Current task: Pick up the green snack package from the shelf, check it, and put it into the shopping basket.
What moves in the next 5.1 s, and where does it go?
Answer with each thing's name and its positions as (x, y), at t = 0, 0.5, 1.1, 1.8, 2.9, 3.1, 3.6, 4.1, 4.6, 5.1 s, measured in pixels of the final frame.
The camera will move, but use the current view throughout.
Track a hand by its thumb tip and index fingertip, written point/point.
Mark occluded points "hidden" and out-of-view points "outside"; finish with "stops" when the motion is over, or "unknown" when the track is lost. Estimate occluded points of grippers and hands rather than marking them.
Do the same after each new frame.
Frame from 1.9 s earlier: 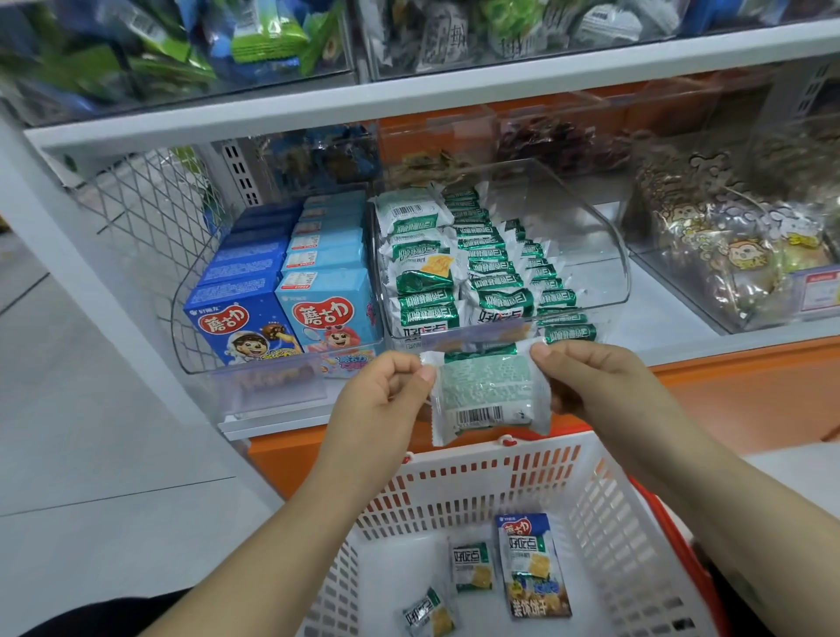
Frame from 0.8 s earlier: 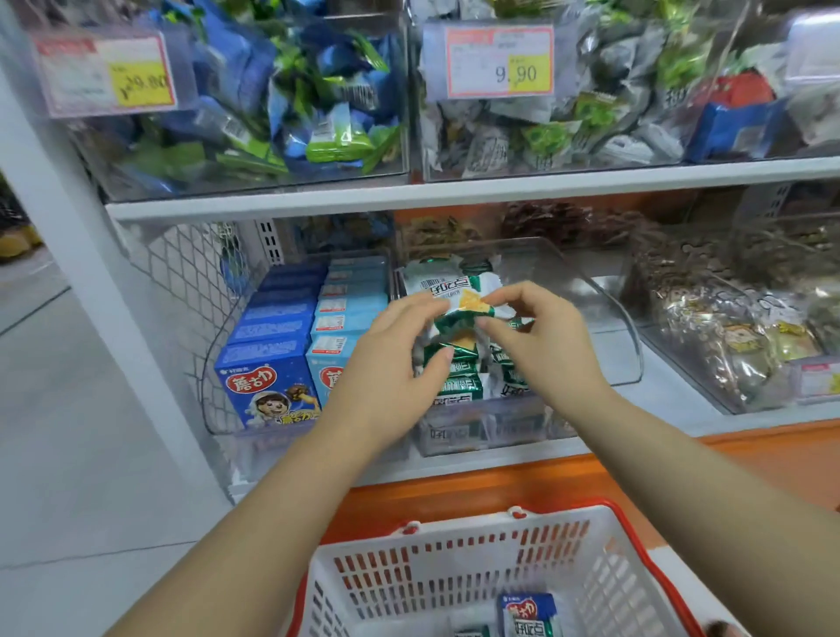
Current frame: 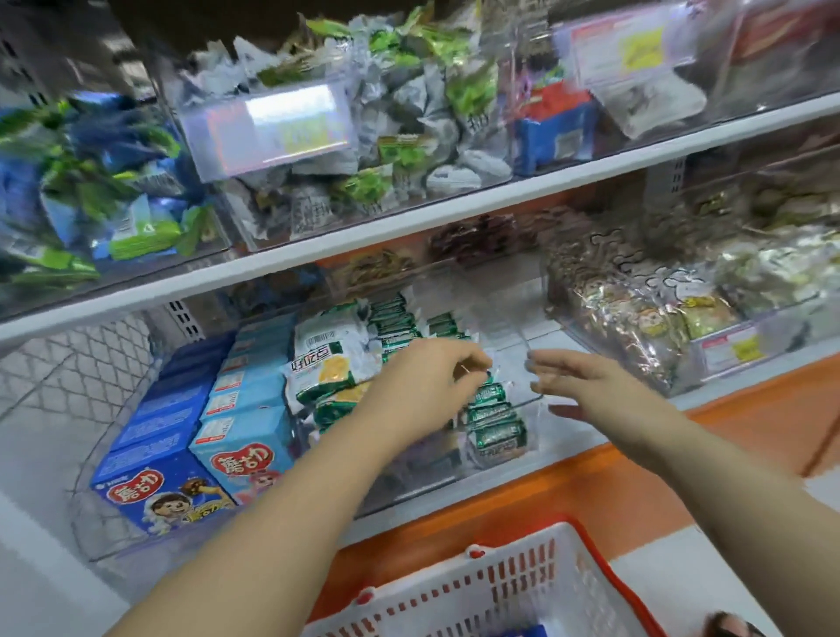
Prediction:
green and white cracker packet: (487, 395) (476, 395) (515, 346) (550, 330) (519, 359) (518, 361) (545, 352) (568, 368) (540, 367) (453, 338)
left hand: (484, 369)/(493, 360) (503, 381)/(489, 382) (535, 338)/(556, 334) (490, 333)/(520, 334) (471, 334)/(470, 328) (467, 333)/(468, 323) (492, 362)/(503, 358) (486, 353)/(502, 358) (481, 368)/(520, 355) (454, 367)/(440, 312)
right hand: (534, 376)/(518, 354) (541, 374)/(523, 355) (529, 351)/(525, 331) (591, 335)/(596, 327) (557, 372)/(557, 357) (562, 365)/(551, 339) (580, 350)/(570, 352) (596, 324)/(619, 356) (567, 345)/(557, 360) (507, 352)/(511, 331)

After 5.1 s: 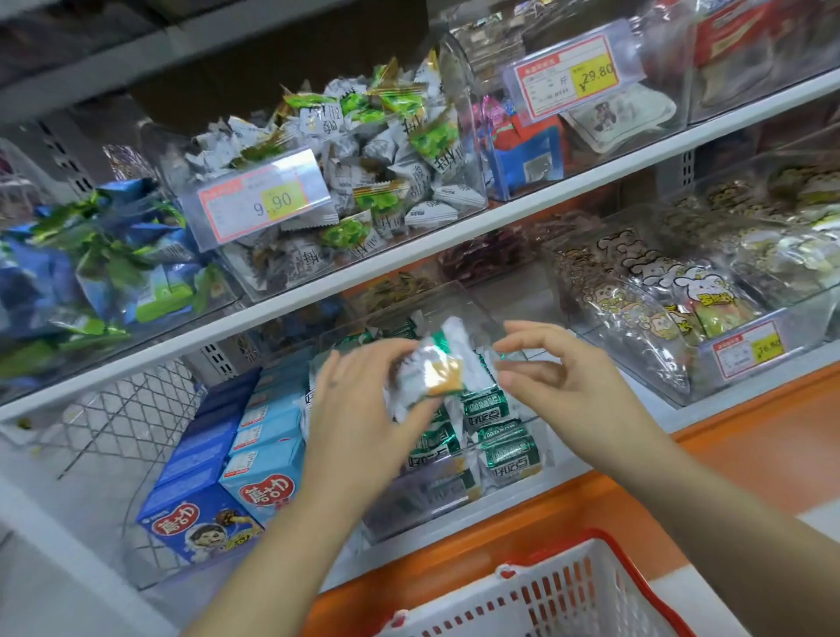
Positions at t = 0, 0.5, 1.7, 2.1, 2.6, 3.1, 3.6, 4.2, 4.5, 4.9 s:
green and white cracker packet: (436, 368) (334, 326) (351, 340) stops
green and white cracker packet: hidden (481, 406) (488, 405) (498, 349) (514, 351) (504, 353) (526, 362) (524, 358) (522, 370) (514, 372)
left hand: (444, 393)/(425, 343) (334, 334)/(324, 322) (506, 386)/(491, 386) (515, 339)/(519, 343) (494, 369)/(499, 326) (461, 327)/(484, 342) (478, 362)/(479, 337) (474, 366)/(477, 360) (480, 359)/(494, 367) (481, 393)/(464, 370)
right hand: (494, 375)/(492, 355) (489, 388)/(482, 365) (526, 381)/(518, 361) (519, 362)/(511, 321) (544, 360)/(555, 359) (533, 348)/(538, 362) (555, 348)/(572, 366) (554, 343)/(559, 361) (551, 340)/(551, 370) (536, 388)/(549, 357)

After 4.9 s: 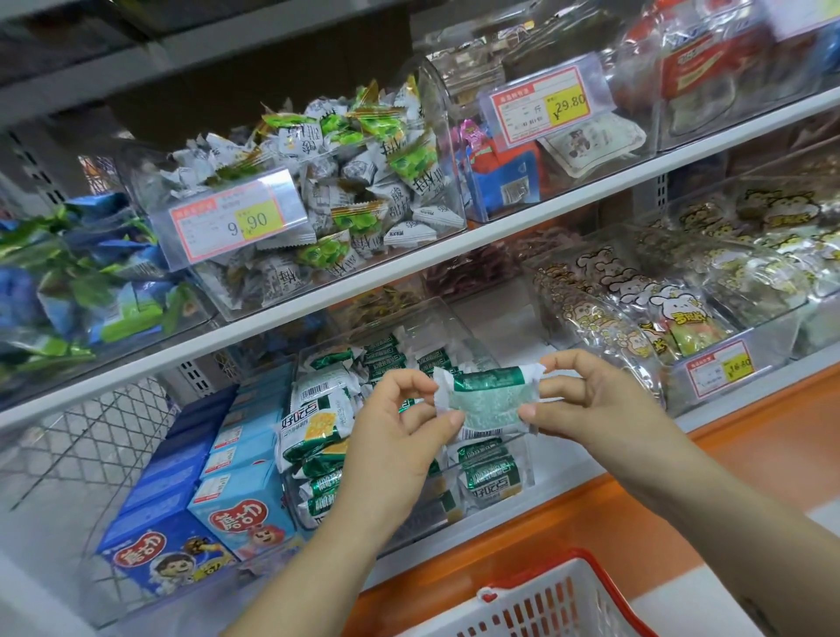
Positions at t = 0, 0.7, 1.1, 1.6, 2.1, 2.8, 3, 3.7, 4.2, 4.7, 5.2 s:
green and white cracker packet: (488, 399) (461, 432) (313, 361) (309, 380) stops
green and white cracker packet: (483, 452) (483, 452) (483, 452) (483, 452) (477, 447) (478, 384) (487, 373) (469, 373) (500, 391) (489, 373) (486, 409)
left hand: (460, 415)/(442, 391) (510, 470)/(482, 390) (323, 370)/(300, 334) (397, 359)/(403, 338) (505, 437)/(488, 434) (490, 364)/(515, 350) (477, 386)/(474, 341) (427, 356)/(439, 364) (463, 411)/(464, 391) (442, 395)/(453, 378) (462, 415)/(447, 387)
right hand: (514, 410)/(527, 378) (488, 393)/(497, 394) (505, 376)/(498, 375) (504, 391)/(496, 377) (511, 396)/(501, 384) (491, 387)/(483, 370) (514, 379)/(518, 365) (514, 374)/(507, 383) (533, 374)/(550, 385) (538, 357)/(532, 367) (512, 394)/(533, 377)

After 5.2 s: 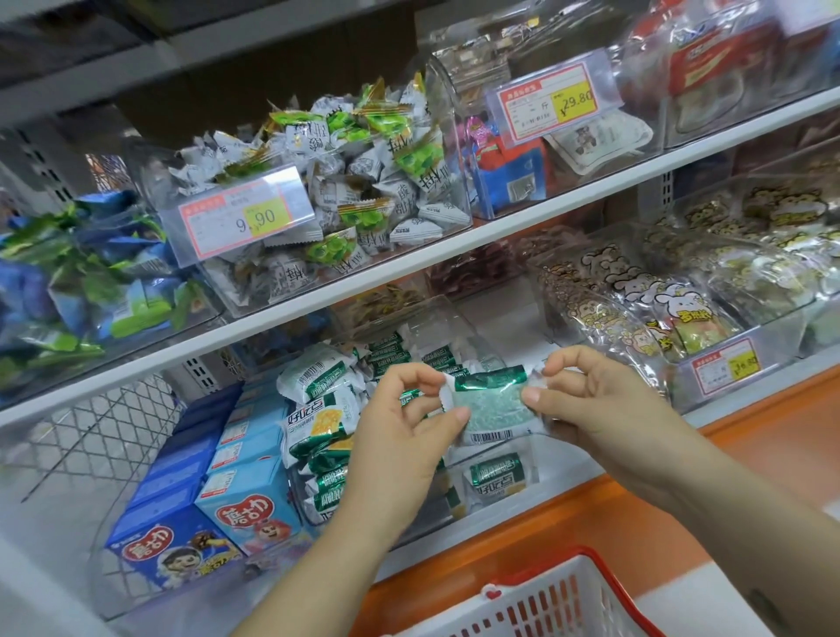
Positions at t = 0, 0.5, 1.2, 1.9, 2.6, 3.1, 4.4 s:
green and white cracker packet: (492, 405) (491, 404) (387, 381) (336, 345) (386, 371) (381, 365) (381, 365)
green and white cracker packet: (496, 475) (496, 475) (496, 475) (496, 475) (496, 475) (496, 475) (498, 394)
left hand: (468, 411)/(453, 383) (459, 391)/(470, 369) (384, 405)/(363, 363) (346, 356)/(327, 321) (384, 365)/(400, 345) (500, 420)/(491, 391) (535, 415)/(515, 368)
right hand: (518, 391)/(539, 373) (511, 381)/(516, 380) (502, 378)/(483, 367) (501, 395)/(488, 387) (501, 398)/(487, 390) (529, 376)/(519, 371) (535, 390)/(546, 393)

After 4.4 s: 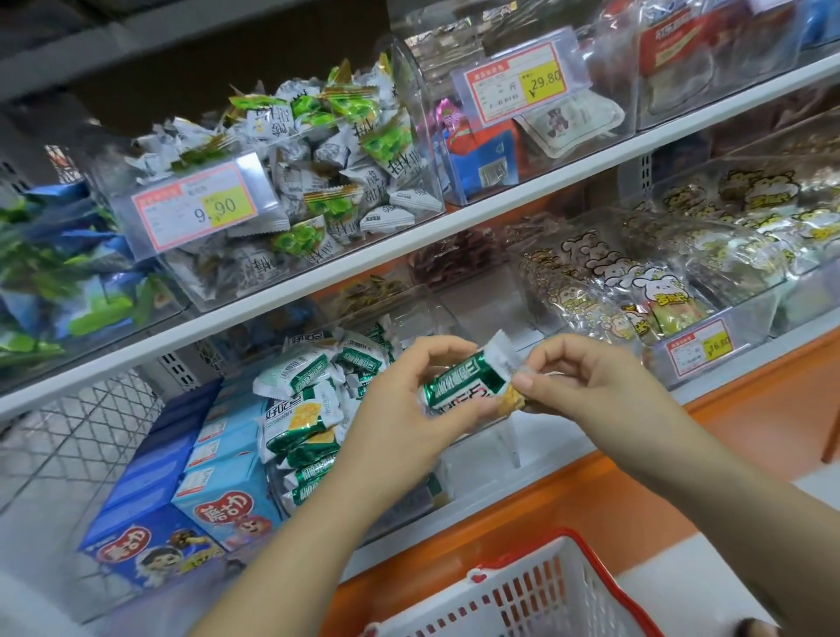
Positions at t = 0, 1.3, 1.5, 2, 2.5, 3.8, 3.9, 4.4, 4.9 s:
green and white cracker packet: (297, 373) (297, 373) (297, 373) (297, 373) (297, 373) (297, 373) (297, 373) (301, 364) (375, 368)
green and white cracker packet: (472, 382) (401, 494) (406, 495) (378, 492) (375, 503) (375, 525) (378, 527) (419, 462) (431, 447)
left hand: (507, 401)/(487, 355) (370, 514)/(376, 484) (361, 525)/(377, 484) (352, 502)/(356, 494) (356, 512)/(325, 454) (379, 522)/(360, 479) (377, 516)/(365, 484) (312, 371)/(282, 345) (368, 359)/(377, 356)
right hand: (509, 376)/(520, 380) (429, 450)/(428, 476) (438, 453)/(438, 486) (420, 471)/(419, 488) (416, 499)/(422, 477) (396, 512)/(394, 451) (399, 510)/(394, 479) (438, 444)/(432, 427) (448, 437)/(431, 408)

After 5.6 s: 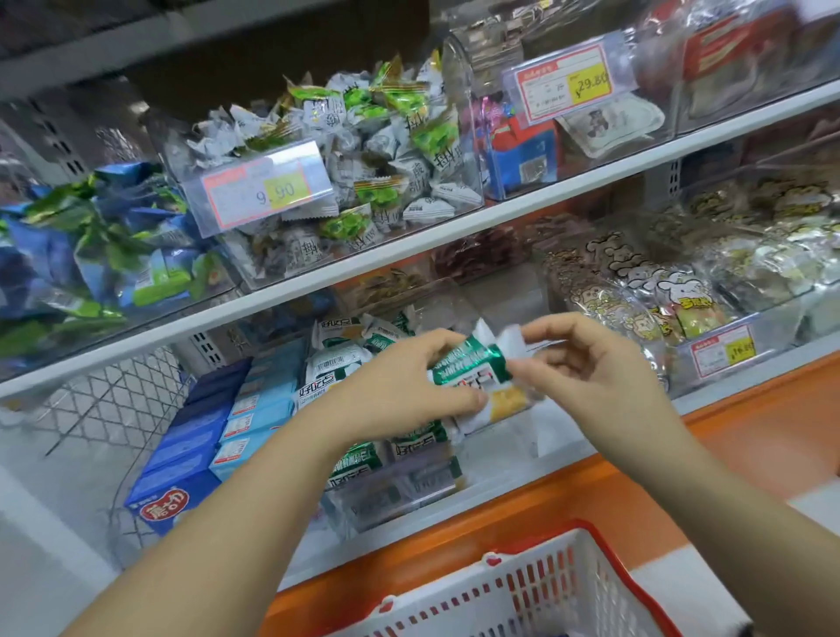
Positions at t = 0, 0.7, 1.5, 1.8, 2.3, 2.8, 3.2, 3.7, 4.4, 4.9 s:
green and white cracker packet: (470, 366) (484, 388) (493, 444) stops
green and white cracker packet: hidden hidden hidden (481, 361) (480, 364) (506, 360) (507, 344) (519, 342) (517, 360) (523, 368)
left hand: (493, 396)/(489, 351) (486, 412)/(483, 352) (503, 433)/(496, 405) (484, 369)/(482, 352) (480, 368)/(479, 368) (514, 359)/(527, 350) (476, 352)/(482, 331) (473, 354)/(482, 350) (486, 361)/(485, 344) (471, 373)/(482, 350)
right hand: (503, 365)/(514, 338) (556, 332)/(558, 326) (554, 339)/(554, 339) (544, 347)/(546, 347) (545, 342)/(549, 341) (526, 361)/(522, 337) (553, 344)/(552, 345) (562, 335)/(563, 333) (550, 342)/(564, 363) (561, 349)/(600, 374)

